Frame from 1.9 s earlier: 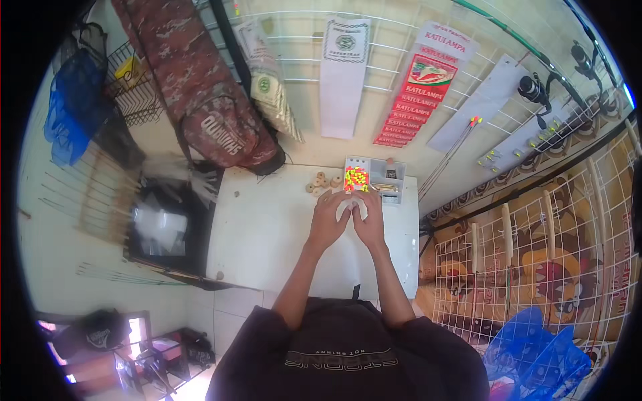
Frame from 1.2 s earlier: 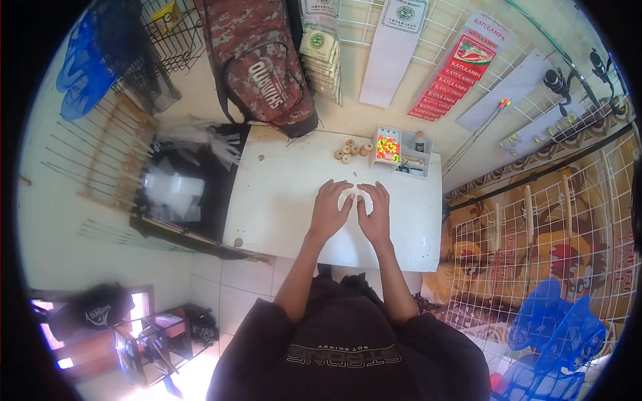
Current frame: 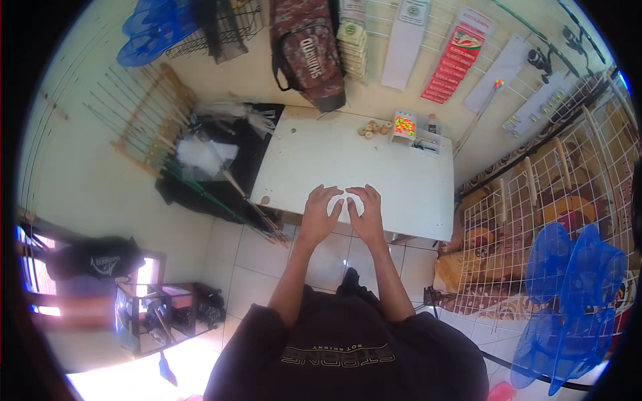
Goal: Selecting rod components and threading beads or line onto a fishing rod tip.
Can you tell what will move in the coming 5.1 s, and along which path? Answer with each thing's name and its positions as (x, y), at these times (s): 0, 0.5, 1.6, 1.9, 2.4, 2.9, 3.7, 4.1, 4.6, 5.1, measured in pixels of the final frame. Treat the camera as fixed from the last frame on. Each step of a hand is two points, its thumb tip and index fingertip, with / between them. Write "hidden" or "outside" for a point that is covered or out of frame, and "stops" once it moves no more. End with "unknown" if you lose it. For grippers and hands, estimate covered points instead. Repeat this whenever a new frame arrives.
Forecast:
blue fishing rod with wooden handle: hidden hidden hidden hidden (240, 150) (243, 151) (241, 162) (243, 164) (248, 170) (247, 171)
bundle of multicolored fishing rods: (241, 192) (241, 192) (241, 192) (241, 192) (235, 167) (239, 167) (239, 173) stops
left hand: (340, 203)/(339, 192) (272, 203)/(273, 193) (238, 182)/(227, 164) (238, 173)/(225, 156) (239, 170)/(240, 160) (242, 171)/(244, 165) stops
right hand: (350, 202)/(349, 191) (286, 204)/(285, 195) (247, 180)/(249, 169) (245, 173)/(249, 156) (242, 168)/(243, 159) (244, 168)/(245, 162) (245, 176)/(245, 163) (248, 178)/(248, 166) (251, 181)/(251, 173) (251, 179)/(251, 173)

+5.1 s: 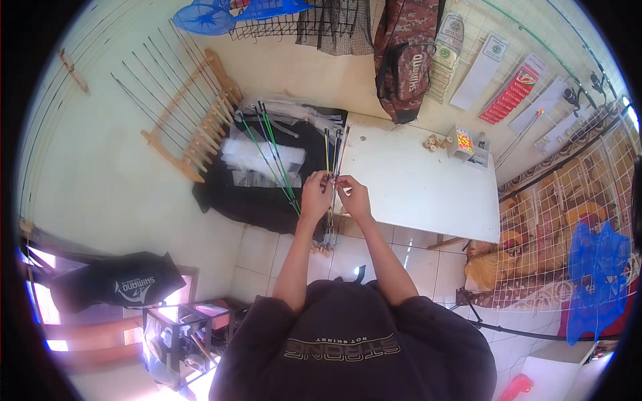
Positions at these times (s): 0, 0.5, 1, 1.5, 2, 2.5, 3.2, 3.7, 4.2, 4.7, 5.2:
blue fishing rod with wooden handle: (336, 178) (337, 177) (338, 177) (340, 177) (347, 177) (354, 180) (354, 180) (359, 183) (384, 187) (418, 183) (446, 165)
left hand: (329, 182)/(328, 174) (333, 183)/(331, 175) (333, 180)/(331, 171) (335, 180)/(331, 171) (331, 179)/(327, 173) (333, 180)/(328, 170) (336, 181)/(320, 162) (340, 186)/(325, 177) (369, 205)/(367, 191) (395, 218)/(397, 215) (429, 198)/(435, 196)
right hand: (338, 187)/(337, 180) (339, 186)/(339, 177) (339, 187)/(338, 182) (341, 188)/(337, 178) (346, 186)/(340, 180) (356, 190)/(348, 181) (353, 190)/(348, 183) (358, 194)/(353, 186) (383, 198)/(376, 188) (421, 189)/(417, 179) (424, 215)/(424, 205)

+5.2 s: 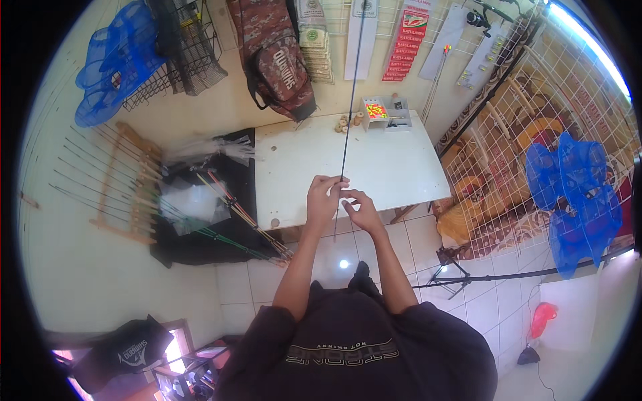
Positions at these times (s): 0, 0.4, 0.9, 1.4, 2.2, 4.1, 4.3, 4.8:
blue fishing rod with wooden handle: (346, 145) (373, 124) (402, 106) (410, 94) (380, 74) (357, 33) (355, 35) (350, 40)
left hand: (339, 185)/(344, 181) (358, 175)/(353, 161) (381, 179)/(380, 175) (395, 140)/(393, 135) (372, 145)/(372, 138) (349, 109)/(349, 105) (349, 110)/(349, 108) (348, 117)/(348, 114)
right hand: (346, 201)/(342, 192) (361, 184)/(358, 179) (387, 157)/(385, 148) (387, 175)/(381, 169) (376, 119)/(373, 112) (354, 105)/(353, 101) (354, 107)/(353, 103) (351, 114)/(349, 110)

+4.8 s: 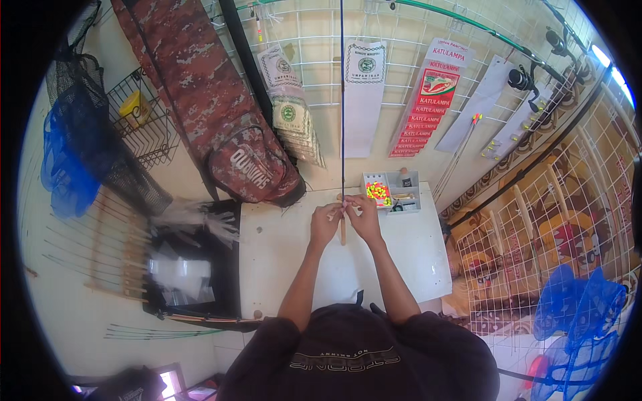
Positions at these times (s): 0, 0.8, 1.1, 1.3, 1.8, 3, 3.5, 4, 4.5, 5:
blue fishing rod with wooden handle: (342, 120) (320, 129) (322, 131) (319, 131) (299, 130) (290, 123) stops
small spool of fishing line: hidden hidden hidden hidden hidden hidden hidden (366, 198) (363, 212) (365, 230)
left hand: (341, 209)/(342, 204) (327, 205)/(327, 201) (328, 205)/(326, 201) (327, 206)/(325, 202) (325, 210)/(320, 202) (353, 224)/(346, 213) (347, 217)/(344, 203) (345, 214)/(343, 204) (364, 218)/(359, 205) (368, 235)/(358, 225)
right hand: (345, 206)/(343, 199) (349, 209)/(348, 202) (349, 209)/(349, 202) (349, 210)/(349, 203) (347, 211)/(348, 206) (367, 220)/(366, 210) (360, 211)/(357, 198) (369, 205)/(365, 192) (371, 220)/(370, 210) (373, 234)/(376, 230)

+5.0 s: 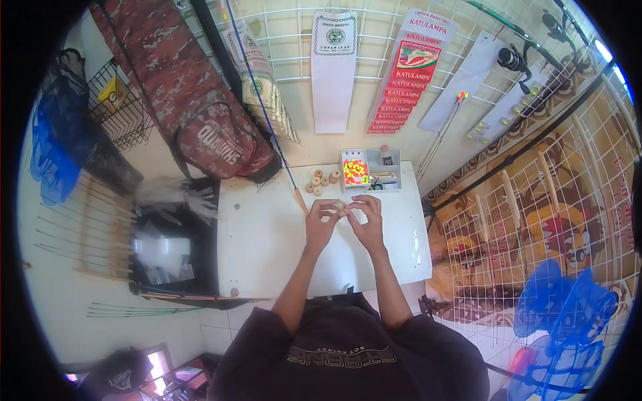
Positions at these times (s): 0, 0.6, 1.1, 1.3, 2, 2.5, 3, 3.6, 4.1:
small spool of fishing line: (340, 208) (325, 215) (320, 212) (320, 211) (322, 201) (312, 196) (315, 198) (312, 197) (313, 193)
left hand: (343, 213)/(333, 202) (329, 221)/(325, 209) (321, 216)/(318, 206) (320, 215)/(320, 206) (320, 205)/(319, 194) (313, 202)/(311, 192) (315, 204)/(313, 194) (311, 203)/(310, 192) (315, 198)/(309, 185)
right hand: (347, 212)/(350, 208) (334, 221)/(334, 215) (329, 216)/(330, 212) (329, 215)/(331, 211) (329, 202)/(333, 197) (323, 198)/(324, 192) (324, 201)/(326, 196) (321, 196)/(325, 192) (320, 196)/(323, 191)

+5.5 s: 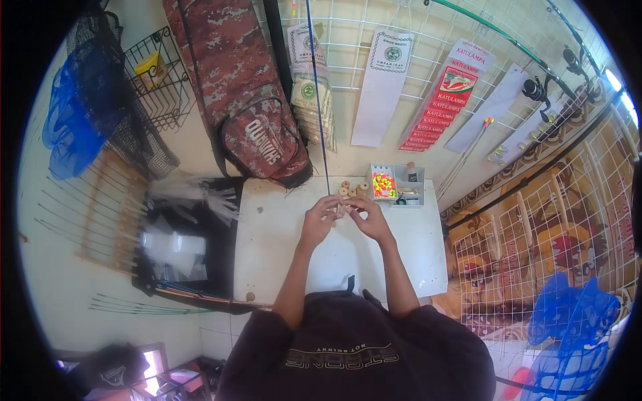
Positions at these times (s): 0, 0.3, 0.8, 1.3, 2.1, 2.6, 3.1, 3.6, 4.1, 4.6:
small spool of fishing line: (341, 209) (339, 209) (336, 206) (325, 205) (341, 223) (349, 232) (343, 229) (345, 224) (335, 210) (327, 208)
left hand: (337, 215)/(337, 197) (340, 218)/(341, 203) (337, 213)/(335, 201) (329, 210)/(325, 199) (344, 225)/(341, 217) (353, 234)/(349, 227) (347, 235)/(341, 221) (346, 230)/(342, 215) (338, 214)/(332, 204) (330, 212)/(325, 201)
right hand: (347, 210)/(344, 201) (351, 209)/(350, 205) (351, 207)/(351, 206) (357, 207)/(358, 205) (377, 224)/(378, 220) (381, 236)/(379, 228) (347, 236)/(352, 227) (353, 226)/(353, 219) (379, 210)/(377, 206) (381, 210)/(381, 203)

